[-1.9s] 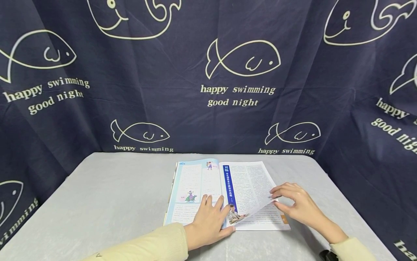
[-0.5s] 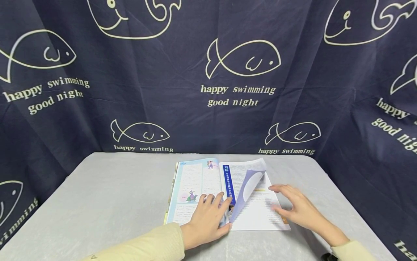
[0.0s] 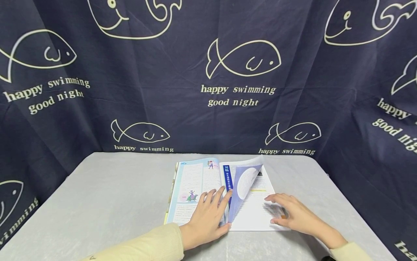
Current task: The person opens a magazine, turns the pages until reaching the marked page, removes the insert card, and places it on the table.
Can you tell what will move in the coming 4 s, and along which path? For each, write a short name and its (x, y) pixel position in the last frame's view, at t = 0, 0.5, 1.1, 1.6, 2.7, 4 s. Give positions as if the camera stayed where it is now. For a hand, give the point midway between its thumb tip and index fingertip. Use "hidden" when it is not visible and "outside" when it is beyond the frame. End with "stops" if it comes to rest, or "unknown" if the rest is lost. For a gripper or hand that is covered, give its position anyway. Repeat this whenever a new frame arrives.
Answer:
right hand: (273, 212) (274, 219) (274, 221) (275, 222) (277, 222) (280, 220)

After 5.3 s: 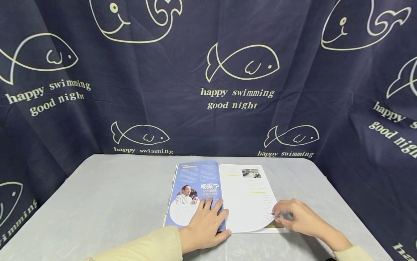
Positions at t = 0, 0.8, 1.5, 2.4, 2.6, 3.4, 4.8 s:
left hand: (233, 222) (235, 223) (235, 222) (234, 219) (234, 218) (234, 210) (234, 215)
right hand: (280, 221) (278, 209) (277, 206) (276, 196) (277, 194) (273, 199) (268, 193)

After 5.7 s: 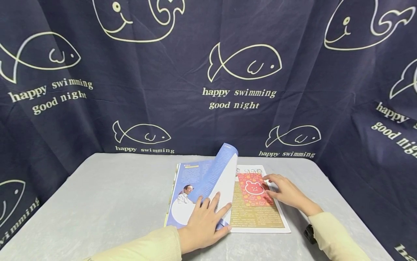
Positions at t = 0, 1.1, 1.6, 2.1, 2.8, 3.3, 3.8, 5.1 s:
right hand: (269, 187) (265, 180) (265, 179) stops

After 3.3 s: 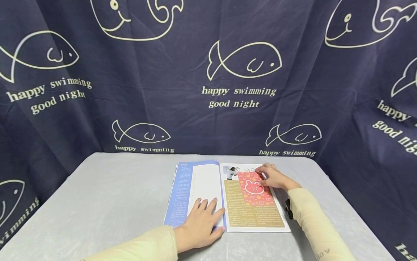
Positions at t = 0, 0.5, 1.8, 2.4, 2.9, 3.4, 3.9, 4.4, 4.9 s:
red card with cartoon bear: (255, 188) (255, 188) (255, 187) (257, 186) (261, 186) (271, 186) (283, 187) (292, 189) (294, 192)
right hand: (262, 178) (262, 178) (263, 176) (266, 174) (270, 174) (280, 174) (293, 175) (300, 178) (301, 180)

